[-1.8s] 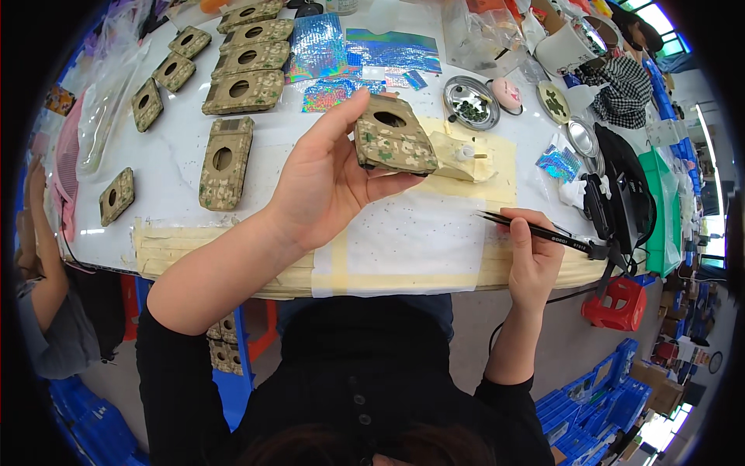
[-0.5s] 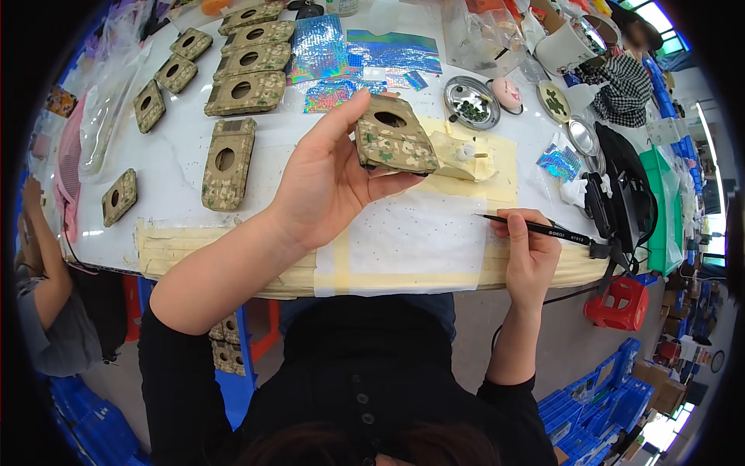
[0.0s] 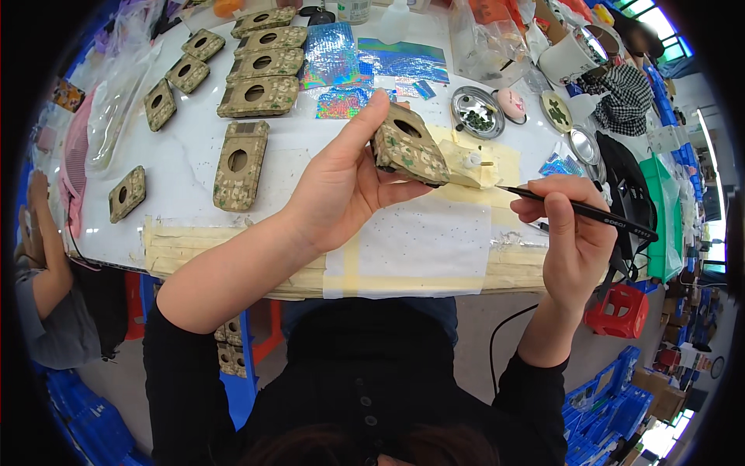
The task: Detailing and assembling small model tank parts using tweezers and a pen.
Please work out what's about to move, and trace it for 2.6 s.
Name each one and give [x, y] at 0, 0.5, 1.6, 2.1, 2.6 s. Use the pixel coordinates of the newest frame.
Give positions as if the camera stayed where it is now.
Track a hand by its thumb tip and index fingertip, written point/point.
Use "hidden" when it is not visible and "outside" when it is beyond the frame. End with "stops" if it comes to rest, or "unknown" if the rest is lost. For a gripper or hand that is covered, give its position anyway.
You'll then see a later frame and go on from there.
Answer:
black tweezers: [576, 209] [545, 125] [535, 134] stops
left hand: [375, 91]/[418, 118] [374, 86]/[427, 125] [377, 88]/[425, 128] [379, 88]/[429, 131] unknown
right hand: [551, 195]/[537, 188] [476, 120]/[457, 121] [443, 133]/[441, 130] stops

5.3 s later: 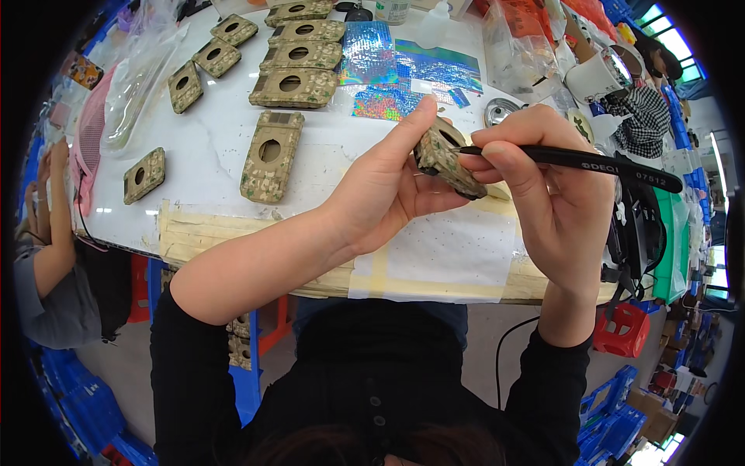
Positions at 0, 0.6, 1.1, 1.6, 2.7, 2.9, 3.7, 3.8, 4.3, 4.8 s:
black tweezers: [570, 158] [570, 158] [570, 157] [569, 156] [570, 155] [570, 155] [570, 155] [570, 155] [582, 155] [595, 227]
left hand: [423, 95]/[465, 140] [423, 94]/[464, 140] [424, 95]/[465, 140] [423, 95]/[464, 141] [423, 97]/[464, 142] [421, 97]/[467, 142] [422, 97]/[468, 142] [421, 97]/[468, 142] [415, 97]/[463, 137] [420, 102]/[460, 111]

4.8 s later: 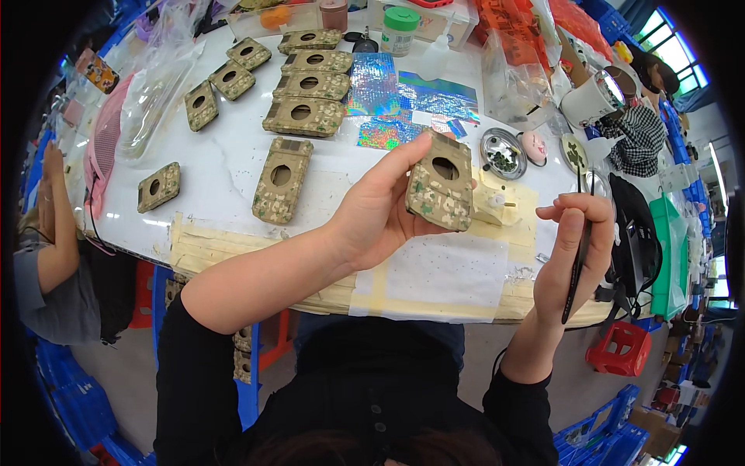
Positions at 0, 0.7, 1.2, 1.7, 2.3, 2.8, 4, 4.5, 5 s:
black tweezers: [580, 247] [534, 236] [581, 266] [540, 235] [532, 235] [532, 235] [567, 258] [536, 236] [532, 236]
thin glue needle with yellowish handle: [488, 174] [508, 198] [547, 212] [493, 204] [486, 201] [485, 200] [539, 205] [490, 198] [484, 197]
left hand: [418, 135]/[455, 143] [429, 141]/[452, 123] [430, 136]/[454, 139] [440, 141]/[443, 140] [432, 136]/[447, 146] [434, 136]/[447, 145] [417, 135]/[457, 154] [417, 136]/[461, 162] [420, 137]/[462, 160]
right hand: [572, 206]/[563, 198] [512, 209]/[522, 203] [563, 221]/[569, 212] [524, 203]/[512, 192] [507, 194]/[508, 194] [504, 194]/[508, 195] [549, 207]/[557, 210] [506, 191]/[512, 191] [497, 190]/[503, 191]

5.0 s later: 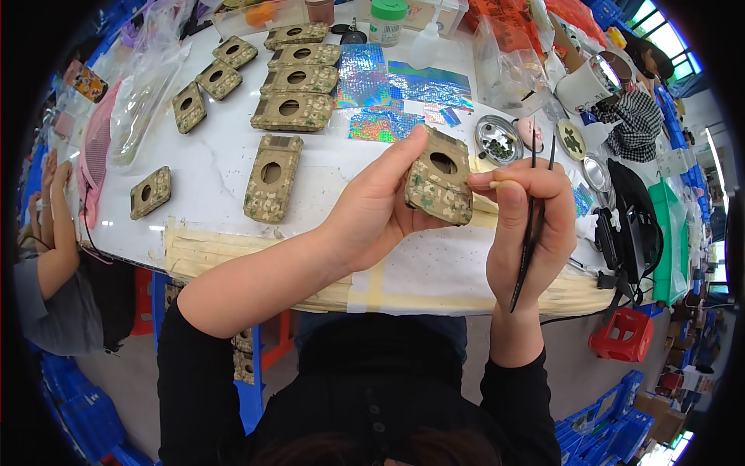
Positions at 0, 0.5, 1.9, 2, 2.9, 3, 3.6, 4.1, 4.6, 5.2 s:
camouflage model tank hull: [440, 176] [441, 176] [416, 161] [415, 164] [415, 167] [414, 167] [415, 166] [416, 165] [420, 168] [428, 200]
black tweezers: [532, 225] [541, 225] [545, 239] [541, 237] [537, 236] [538, 235] [542, 239] [545, 242] [495, 317] [497, 302]
thin glue needle with yellowish handle: [480, 185] [492, 187] [483, 169] stops
left hand: [410, 126]/[456, 149] [410, 125]/[456, 148] [390, 117]/[435, 136] [390, 119]/[437, 137] [389, 120]/[438, 138] [388, 121]/[438, 138] [389, 120]/[439, 138] [391, 118]/[437, 137] [394, 123]/[440, 137] [412, 138]/[463, 162]
right hand: [493, 178]/[500, 178] [518, 178]/[518, 178] [524, 234]/[520, 230] [518, 230]/[517, 232] stops

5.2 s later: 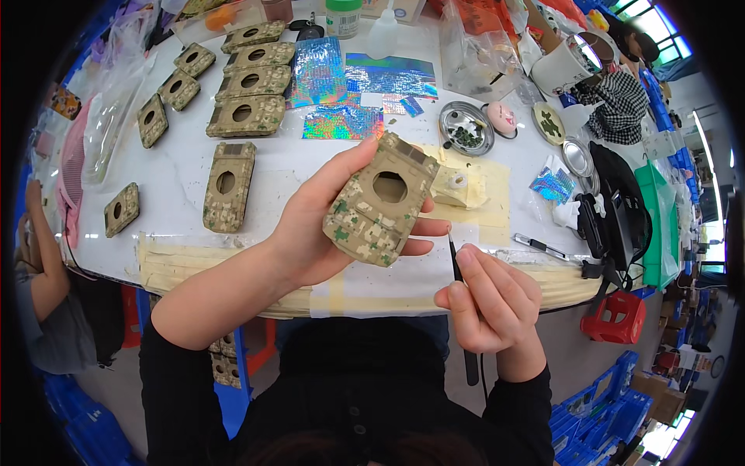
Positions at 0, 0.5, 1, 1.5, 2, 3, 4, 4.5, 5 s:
camouflage model tank hull: [382, 199] [383, 198] [383, 199] [385, 199] [391, 210] [390, 210] [385, 184] stops
black tweezers: [462, 305] [472, 311] [468, 309] [466, 312] [532, 287] [536, 213] [481, 159] [480, 154] [481, 153]
left hand: [360, 134]/[420, 155] [362, 138]/[421, 157] [362, 139]/[423, 161] [362, 140]/[423, 156] [370, 144]/[433, 169] [370, 144]/[430, 156] [350, 126]/[419, 162] [349, 122]/[416, 154] [348, 122]/[414, 151]
right hand: [440, 283]/[462, 290] [443, 286]/[471, 282] [448, 276]/[471, 287] [449, 277]/[469, 290] [477, 282]/[505, 255] [534, 197]/[517, 213] [469, 145]/[459, 156] [450, 146]/[450, 155] [445, 143]/[448, 154]

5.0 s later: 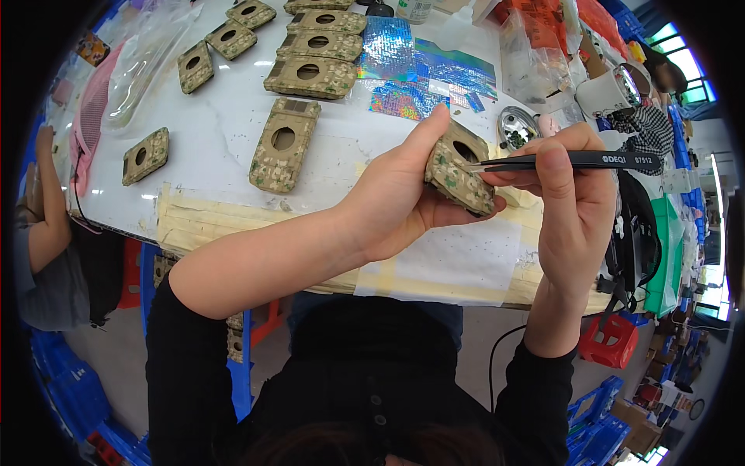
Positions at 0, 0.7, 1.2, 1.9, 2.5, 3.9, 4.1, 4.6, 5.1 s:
black tweezers: [568, 161] [561, 207] [549, 214] [551, 217] [550, 217] [554, 217] [553, 215] [552, 216] [560, 216]
left hand: [438, 103]/[486, 144] [427, 94]/[478, 132] [427, 92]/[476, 135] unknown
right hand: [543, 145]/[536, 155] [533, 193]/[541, 175] [498, 199]/[517, 181] [498, 199]/[517, 184] [497, 201]/[519, 182] [506, 201]/[523, 182] [506, 198]/[524, 181] [506, 200]/[521, 181] [518, 202]/[531, 184]

